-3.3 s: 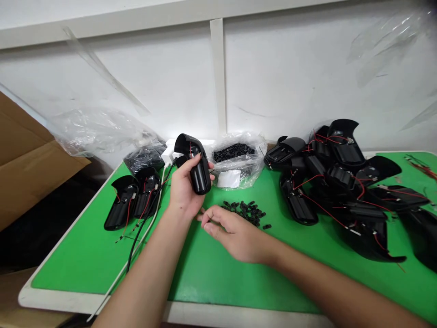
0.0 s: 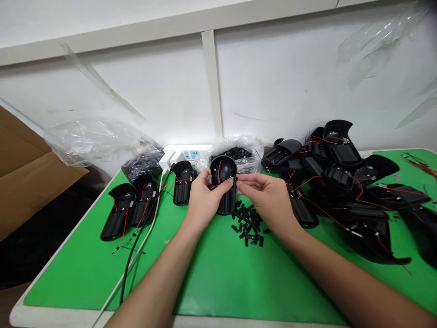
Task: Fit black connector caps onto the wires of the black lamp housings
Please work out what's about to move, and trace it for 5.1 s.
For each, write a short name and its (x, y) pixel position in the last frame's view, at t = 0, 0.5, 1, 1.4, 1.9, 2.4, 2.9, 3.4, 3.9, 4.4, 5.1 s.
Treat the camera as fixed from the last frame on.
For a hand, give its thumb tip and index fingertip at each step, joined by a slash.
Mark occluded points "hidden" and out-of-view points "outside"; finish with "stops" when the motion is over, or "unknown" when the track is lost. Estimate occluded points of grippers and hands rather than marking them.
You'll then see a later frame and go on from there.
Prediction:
black lamp housing with wires: (223, 183) (224, 185) (222, 188) (218, 186) (227, 190) (226, 193) (224, 194) (227, 198) (223, 194) stops
left hand: (237, 180)/(222, 179) (236, 183)/(224, 178) (235, 181)/(228, 172) (233, 178)/(227, 173) (228, 172)/(236, 177) (215, 161)/(240, 172) (211, 160)/(239, 175) (213, 164)/(237, 178) (205, 160)/(236, 170) (230, 183)/(209, 163) (227, 179)/(216, 172)
right hand: (235, 184)/(235, 178) (238, 186)/(234, 179) (236, 189)/(236, 171) (236, 186)/(234, 193) (238, 190)/(248, 210) (239, 192)/(246, 211) (239, 194)/(249, 213) (241, 198)/(253, 214) (239, 192)/(247, 209) (233, 187)/(233, 200) (231, 183)/(234, 198)

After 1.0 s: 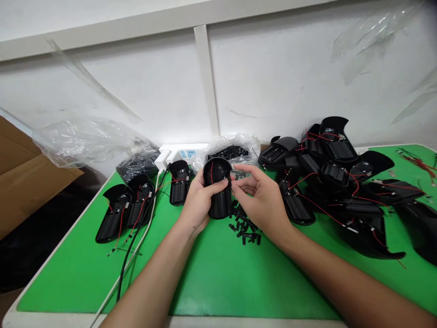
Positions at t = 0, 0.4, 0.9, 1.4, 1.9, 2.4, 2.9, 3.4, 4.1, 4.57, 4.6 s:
black lamp housing with wires: (218, 187) (215, 186) (223, 190) (222, 192) (220, 194) (223, 197) (219, 193) (218, 191) (217, 194) (225, 190) (226, 190)
left hand: (231, 180)/(224, 170) (229, 177)/(223, 172) (223, 171)/(232, 176) (210, 160)/(236, 171) (206, 159)/(235, 173) (208, 163)/(233, 177) (200, 159)/(232, 169) (226, 182)/(205, 162) (223, 178)/(212, 171) unknown
right hand: (232, 188)/(232, 169) (232, 184)/(231, 192) (235, 189)/(245, 208) (235, 191)/(243, 210) (235, 193)/(246, 212) (237, 197)/(249, 212) (235, 191)/(244, 208) (229, 186)/(230, 199) (227, 182)/(231, 197) (232, 181)/(214, 196) (232, 180)/(215, 195)

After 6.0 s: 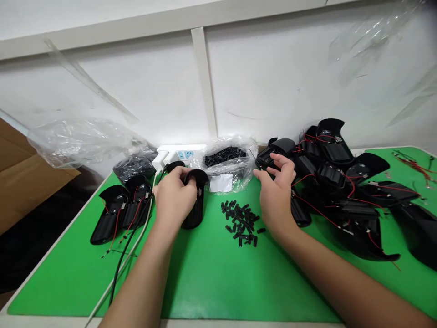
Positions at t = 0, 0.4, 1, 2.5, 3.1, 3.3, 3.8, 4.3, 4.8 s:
black lamp housing with wires: (195, 200) (192, 206) (197, 204) (170, 219) hidden hidden hidden hidden hidden
black lamp housing with wires: (275, 152) (276, 151) (276, 150) (215, 139) (190, 164) (202, 168) (188, 172) (183, 171) (200, 176)
left hand: (195, 177)/(196, 176) (197, 189)/(201, 181) (202, 176)/(199, 172) (230, 184)/(212, 151) (190, 159)/(211, 162) (204, 161)/(221, 166) (203, 166)/(199, 169) (194, 168)/(196, 167) (219, 179)/(210, 174)
right hand: (257, 170)/(270, 158) (259, 171)/(271, 153) (271, 165)/(272, 155) (220, 207)/(212, 170) (235, 201)/(222, 184) (235, 191)/(225, 171) (237, 181)/(228, 176) (222, 206)/(221, 204) (222, 205)/(223, 207)

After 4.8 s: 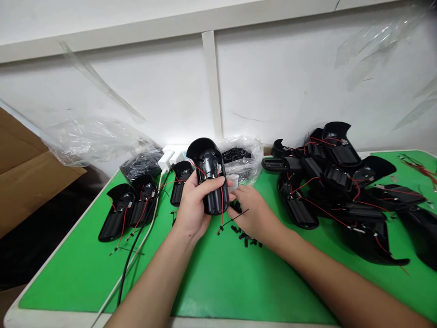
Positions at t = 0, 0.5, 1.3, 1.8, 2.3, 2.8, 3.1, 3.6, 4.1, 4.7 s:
black lamp housing with wires: (210, 176) (209, 179) (221, 183) (223, 184) (225, 184) (223, 184) (225, 188) (224, 191) (214, 187) (225, 195)
left hand: (227, 179)/(218, 174) (222, 175)/(215, 173) (230, 181)/(225, 174) (231, 182)/(226, 173) (231, 183)/(226, 171) (232, 182)/(226, 170) (236, 187)/(226, 171) (208, 161)/(232, 170) (193, 154)/(225, 161) (210, 159)/(238, 171)
right hand: (228, 205)/(229, 207) (235, 184)/(235, 183) (235, 186)/(234, 179) (236, 186)/(243, 185) (237, 188)/(240, 186) (236, 189)/(239, 185) (236, 190)/(241, 189) (236, 188)/(243, 189) (232, 185)/(233, 189) (238, 196)/(254, 211)

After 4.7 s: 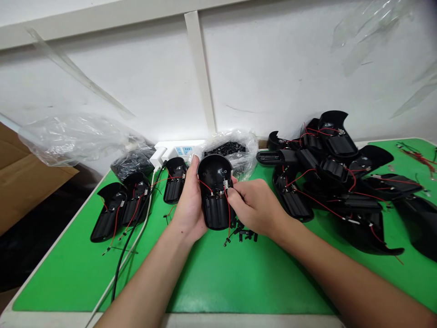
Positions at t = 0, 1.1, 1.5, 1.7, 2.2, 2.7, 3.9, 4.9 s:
black lamp housing with wires: (216, 191) (219, 195) (217, 196) (218, 196) (218, 196) (219, 198) (210, 194) (208, 195)
left hand: (198, 154)/(229, 166) (203, 158)/(231, 168) (201, 159)/(229, 168) (201, 159)/(229, 168) (200, 158)/(228, 168) (201, 161)/(230, 170) (218, 183)/(208, 171) (206, 169)/(209, 171)
right hand: (230, 192)/(247, 206) (229, 196)/(246, 206) (231, 196)/(248, 206) (232, 197)/(249, 207) (231, 198)/(239, 209) (231, 200)/(245, 211) (222, 190)/(237, 207) (219, 190)/(215, 212)

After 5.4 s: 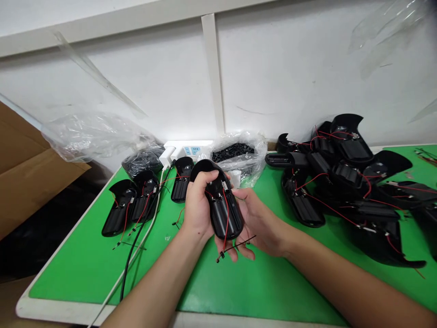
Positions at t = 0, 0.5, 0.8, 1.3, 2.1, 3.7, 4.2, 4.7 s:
black lamp housing with wires: (221, 199) (223, 199) (224, 200) (226, 197) (209, 162) (92, 223) stops
black lamp housing with wires: (302, 200) (302, 200) (302, 200) (302, 200) (302, 200) (302, 200) (302, 185) (290, 168)
left hand: (218, 170)/(223, 176) (221, 172)/(221, 179) (227, 171)/(220, 179) (229, 168)/(223, 171) (200, 144)/(210, 149) (238, 210)/(239, 192) (322, 212)/(324, 214) (283, 153)/(285, 162)
right hand: (228, 192)/(206, 223) (238, 176)/(209, 216) (233, 178)/(211, 228) (236, 175)/(221, 227) (258, 160)/(239, 193) unknown

